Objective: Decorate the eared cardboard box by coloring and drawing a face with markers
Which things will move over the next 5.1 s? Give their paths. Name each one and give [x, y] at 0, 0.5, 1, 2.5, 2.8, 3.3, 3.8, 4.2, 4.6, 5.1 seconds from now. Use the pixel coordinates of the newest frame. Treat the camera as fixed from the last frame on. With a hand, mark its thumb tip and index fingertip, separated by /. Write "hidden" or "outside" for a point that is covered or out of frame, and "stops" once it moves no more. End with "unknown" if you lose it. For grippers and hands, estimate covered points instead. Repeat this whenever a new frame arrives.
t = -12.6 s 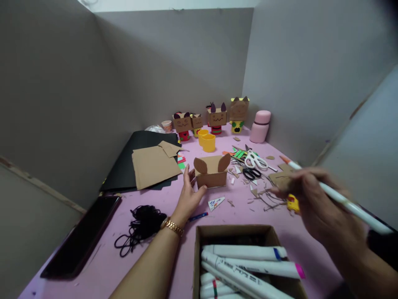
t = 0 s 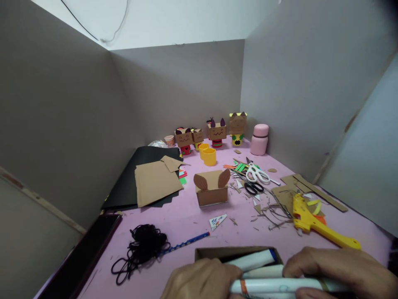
thick white marker with purple end: hidden hidden hidden [308, 262] [313, 247] [318, 232] [322, 220] [251, 208] [257, 211] [247, 221]
white marker cap: hidden hidden hidden [251, 276] [228, 259] [206, 242] [190, 230] [208, 221] [208, 227] [208, 227]

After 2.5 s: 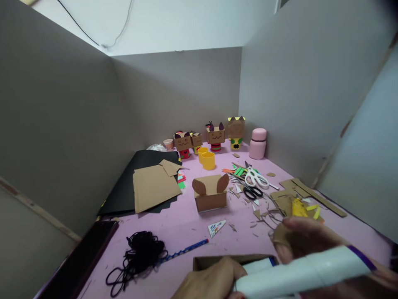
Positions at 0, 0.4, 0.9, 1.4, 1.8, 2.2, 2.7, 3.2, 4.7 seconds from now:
thick white marker with purple end: [308, 272] [312, 256] [317, 239] [321, 227] [250, 214] [257, 216] [247, 227] [251, 223] [251, 209]
white marker cap: [250, 287] [226, 268] [204, 250] [189, 237] [207, 226] [207, 232] [207, 232] [206, 232] [209, 223]
triangular cardboard scrap with one printed side: [216, 228] [216, 228] [216, 228] [216, 228] [217, 228] [220, 237] [218, 239] [219, 239] [215, 234]

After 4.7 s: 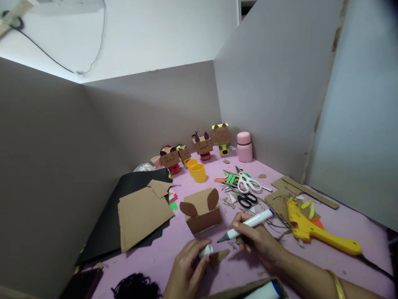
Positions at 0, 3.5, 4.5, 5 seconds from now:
thick white marker with purple end: [247, 225] [251, 218] [226, 211] [225, 210]
white marker cap: [206, 251] [216, 279] hidden hidden
right hand: [231, 223]/[236, 233] [235, 214]/[239, 222] [212, 225]/[220, 197] [219, 227]/[218, 198]

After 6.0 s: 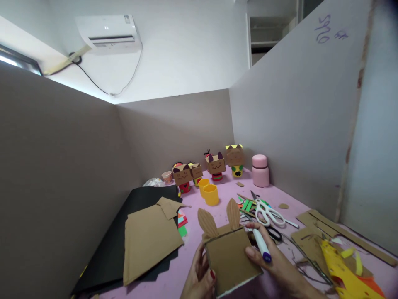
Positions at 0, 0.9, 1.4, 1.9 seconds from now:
thick white marker with purple end: [261, 243] [264, 258] [286, 258] [292, 266]
left hand: [208, 274]/[208, 238] [211, 274]/[209, 236] [208, 268]/[206, 236] [204, 263]/[205, 237]
right hand: [249, 245]/[249, 228] [246, 255]/[249, 236] [263, 241]/[259, 233] [269, 251]/[265, 245]

